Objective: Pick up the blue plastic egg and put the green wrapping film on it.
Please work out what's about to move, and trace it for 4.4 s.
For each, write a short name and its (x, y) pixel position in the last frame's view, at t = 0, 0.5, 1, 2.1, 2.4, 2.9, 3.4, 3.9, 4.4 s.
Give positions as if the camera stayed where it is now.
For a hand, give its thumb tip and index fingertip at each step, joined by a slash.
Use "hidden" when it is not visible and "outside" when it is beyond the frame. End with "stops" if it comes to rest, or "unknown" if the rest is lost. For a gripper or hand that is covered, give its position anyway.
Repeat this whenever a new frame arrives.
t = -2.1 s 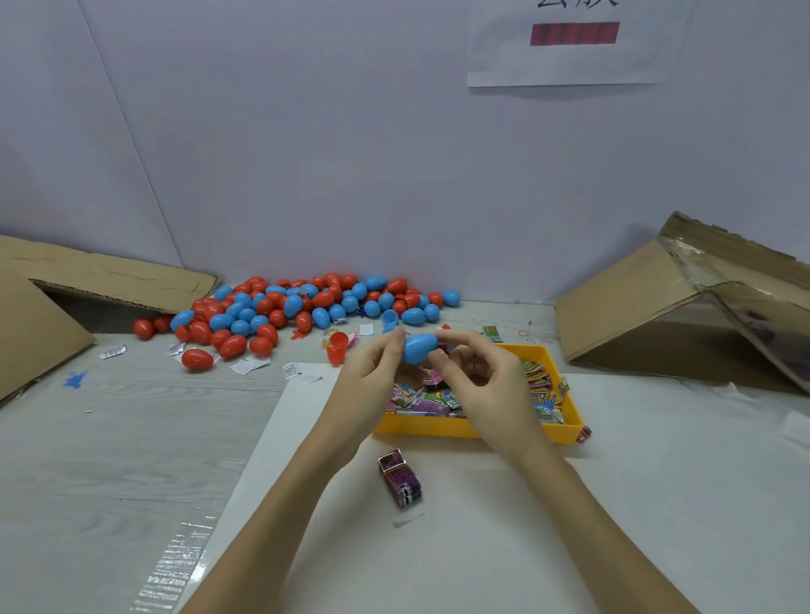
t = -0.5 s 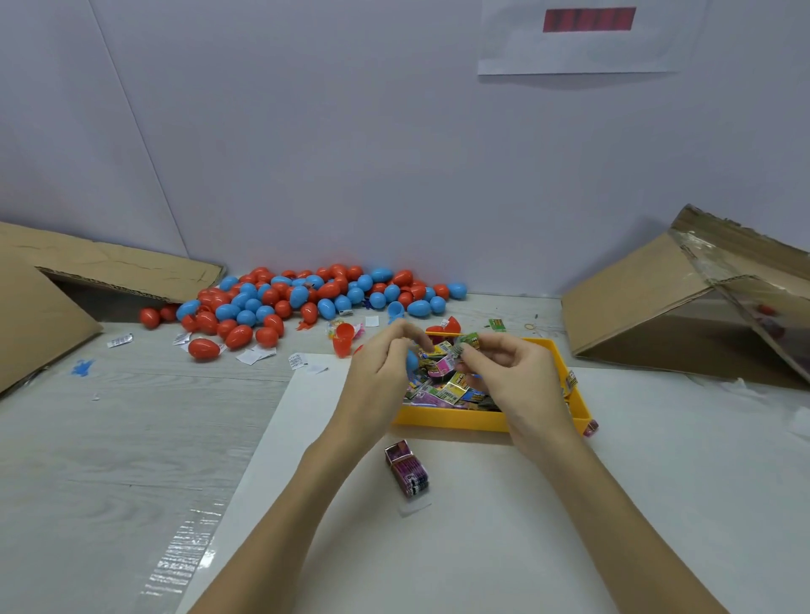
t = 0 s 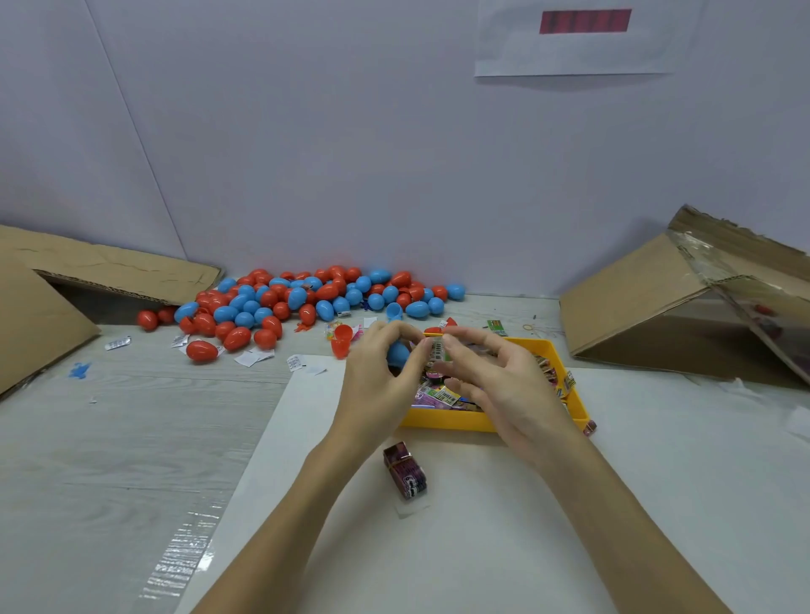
blue plastic egg: (397, 356) (401, 337) (434, 345) (439, 342) (437, 341) (440, 335) (443, 341) (444, 339) (437, 342)
green wrapping film: (438, 349) (454, 358) (461, 350) (457, 333) (456, 333) (457, 336) (448, 359) (449, 355) hidden
left hand: (430, 340)/(428, 344) (423, 335)/(427, 322) (437, 351)/(439, 326) (441, 355)/(438, 324) (441, 352)/(437, 322) (450, 348)/(442, 310) (437, 347)/(446, 314) (439, 339)/(447, 318) (439, 351)/(444, 320)
right hand: (448, 336)/(445, 326) (456, 341)/(454, 357) (469, 328)/(459, 335) (456, 336)/(457, 324) (457, 337)/(457, 322) (458, 334)/(448, 330) (447, 337)/(423, 346) (445, 333)/(423, 342) (448, 325)/(429, 346)

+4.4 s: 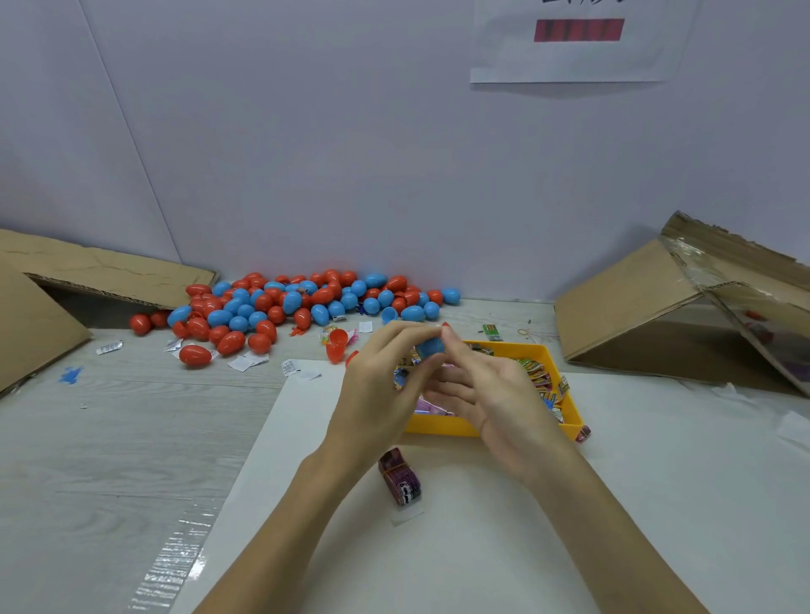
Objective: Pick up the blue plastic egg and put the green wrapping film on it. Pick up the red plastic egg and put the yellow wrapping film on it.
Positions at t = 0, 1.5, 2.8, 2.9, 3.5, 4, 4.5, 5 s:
blue plastic egg: (432, 347) (469, 325) hidden hidden hidden hidden hidden hidden
left hand: (434, 356)/(439, 326) (445, 360)/(425, 317) (324, 322)/(315, 317) (331, 329)/(321, 323) (426, 374)/(417, 326) (427, 366)/(435, 333) (417, 352)/(427, 317) (418, 362)/(418, 330)
right hand: (443, 331)/(424, 351) (479, 314)/(458, 324) (470, 344)/(450, 352) (471, 345)/(450, 352) (460, 348)/(447, 339) (443, 350)/(429, 355) (467, 352)/(459, 348) (456, 373)/(463, 379)

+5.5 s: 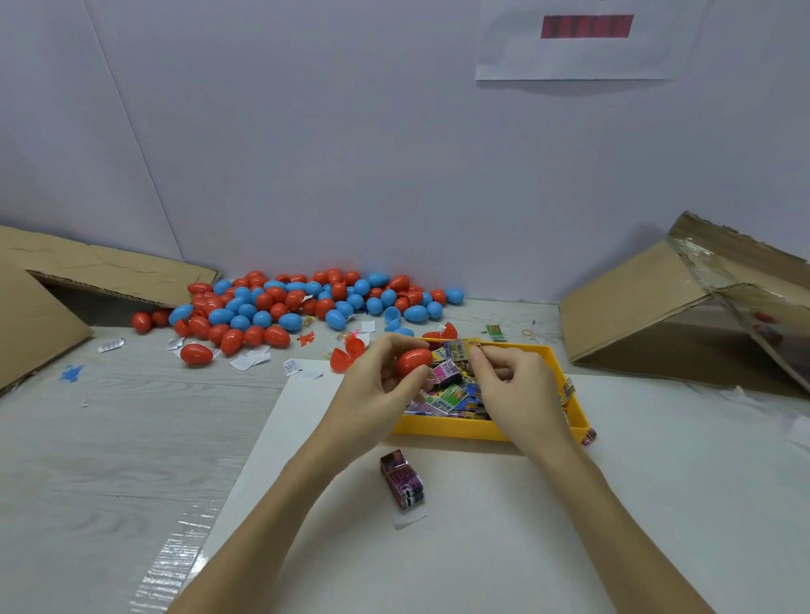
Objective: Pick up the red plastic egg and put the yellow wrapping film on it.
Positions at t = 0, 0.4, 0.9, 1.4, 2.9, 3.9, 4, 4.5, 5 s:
red plastic egg: (413, 362) (399, 368) (403, 377) (423, 365) (429, 345) (434, 350) (434, 351) (433, 361) (507, 331)
yellow wrapping film: (472, 348) (438, 357) (431, 372) (446, 362) (448, 350) (445, 369) (445, 370) hidden hidden
left hand: (425, 367)/(426, 345) (437, 359)/(428, 358) (431, 380)/(430, 369) (439, 366)/(437, 348) (440, 366)/(434, 314) (438, 361)/(448, 328) (438, 361)/(449, 328) (432, 374)/(442, 333) (431, 375)/(432, 344)
right hand: (474, 346)/(463, 365) (444, 358)/(430, 369) (433, 379)/(434, 375) (454, 348)/(448, 360) (448, 343)/(430, 349) (440, 344)/(413, 358) (440, 346)/(412, 358) (431, 355)/(434, 354) (506, 322)/(493, 329)

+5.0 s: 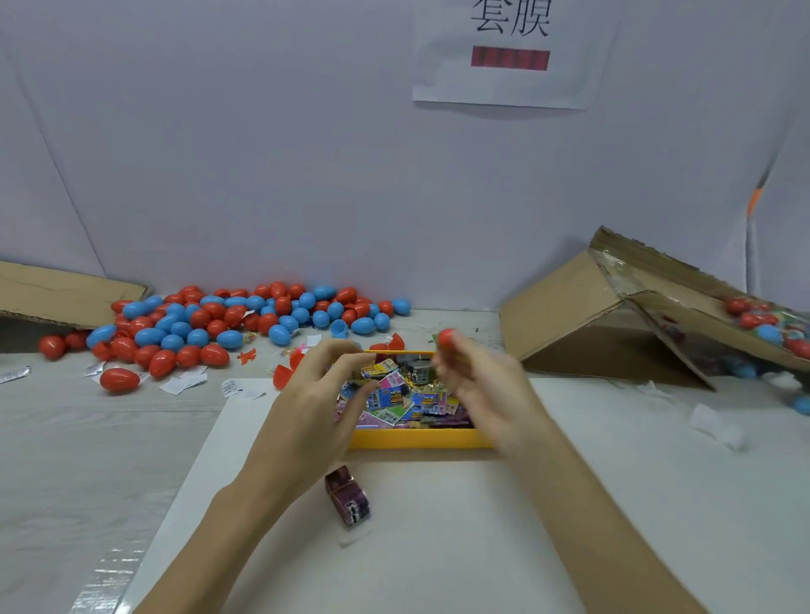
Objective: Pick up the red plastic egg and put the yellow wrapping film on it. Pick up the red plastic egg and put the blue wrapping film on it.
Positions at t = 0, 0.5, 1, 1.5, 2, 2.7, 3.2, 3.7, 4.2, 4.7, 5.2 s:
red plastic egg: (215, 356) (215, 356) (259, 345) (305, 334) (357, 368) (364, 369) (311, 359) (325, 365) (332, 389) (342, 385) (369, 374)
left hand: (374, 388)/(374, 357) (334, 374)/(352, 361) (236, 354)/(226, 337) (308, 322)/(311, 317) (348, 350)/(362, 342) (363, 342)/(369, 341) (312, 337)/(329, 340) (328, 349)/(350, 345) (372, 373)/(370, 373) (375, 374)/(371, 345) (383, 368)/(380, 353)
right hand: (446, 332)/(434, 339) (457, 344)/(441, 343) (439, 355)/(422, 363) (435, 354)/(419, 361) (360, 389)/(367, 332) (367, 388)/(380, 343) (377, 399)/(371, 405) (402, 371)/(404, 344) (433, 347)/(411, 348) (401, 372)/(400, 371) (409, 358)/(403, 377)

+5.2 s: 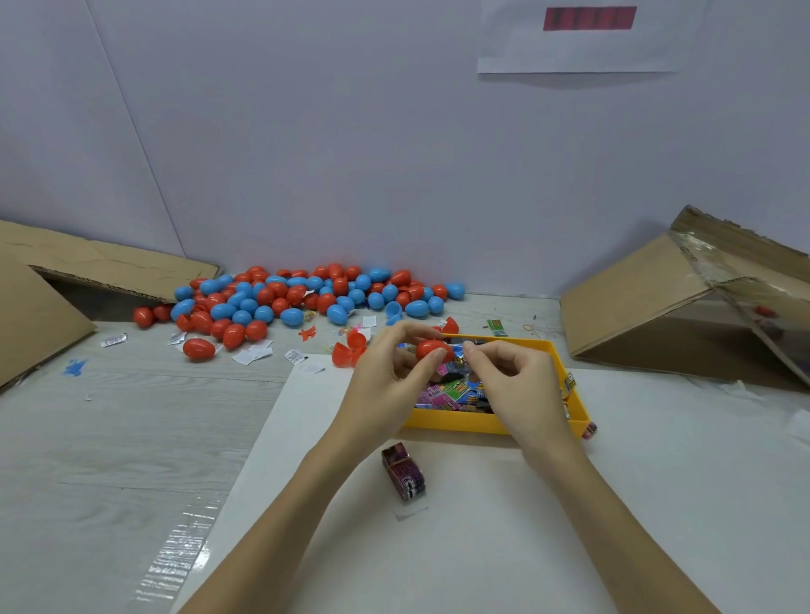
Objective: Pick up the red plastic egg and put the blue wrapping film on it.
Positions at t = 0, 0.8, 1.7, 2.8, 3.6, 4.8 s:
red plastic egg: (434, 352) (431, 345) (436, 340) (448, 339) (443, 359) (454, 349)
left hand: (442, 349)/(440, 334) (442, 348)/(432, 332) (452, 362)/(438, 311) (445, 346)/(450, 320) (444, 373)/(448, 323) (456, 380)/(445, 326)
right hand: (468, 340)/(461, 360) (453, 347)/(454, 332) (455, 347)/(456, 330) (452, 336)/(429, 347) (444, 352)/(433, 357) (454, 347)/(452, 346)

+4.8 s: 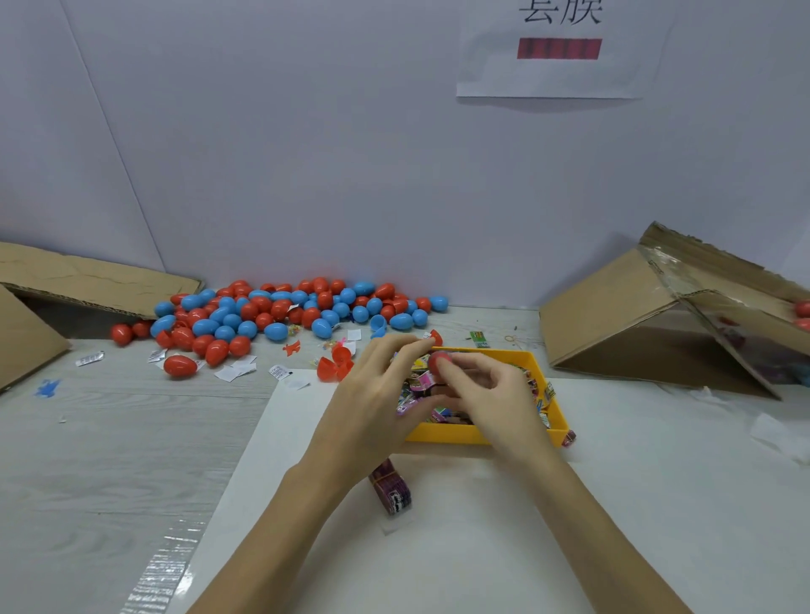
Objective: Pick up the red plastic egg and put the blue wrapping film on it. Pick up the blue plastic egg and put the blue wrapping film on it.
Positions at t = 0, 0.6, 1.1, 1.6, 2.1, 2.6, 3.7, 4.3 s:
blue plastic egg: (321, 328) (321, 328) (329, 319) (398, 360) hidden hidden (405, 390) (395, 386)
blue wrapping film: hidden hidden hidden hidden (465, 394) (469, 373) (428, 387) (426, 387)
left hand: (440, 393)/(429, 339) (353, 359)/(357, 357) (334, 328)/(332, 327) (410, 365)/(399, 343) (415, 376)/(430, 345) (411, 376)/(430, 360) (419, 384)/(427, 374) (417, 380)/(419, 374)
right hand: (438, 360)/(436, 359) (511, 334)/(488, 337) (493, 347)/(474, 354) (473, 367)/(463, 360) (465, 390)/(471, 376) (489, 360)/(481, 362) (435, 378)/(429, 374) (429, 384)/(427, 377)

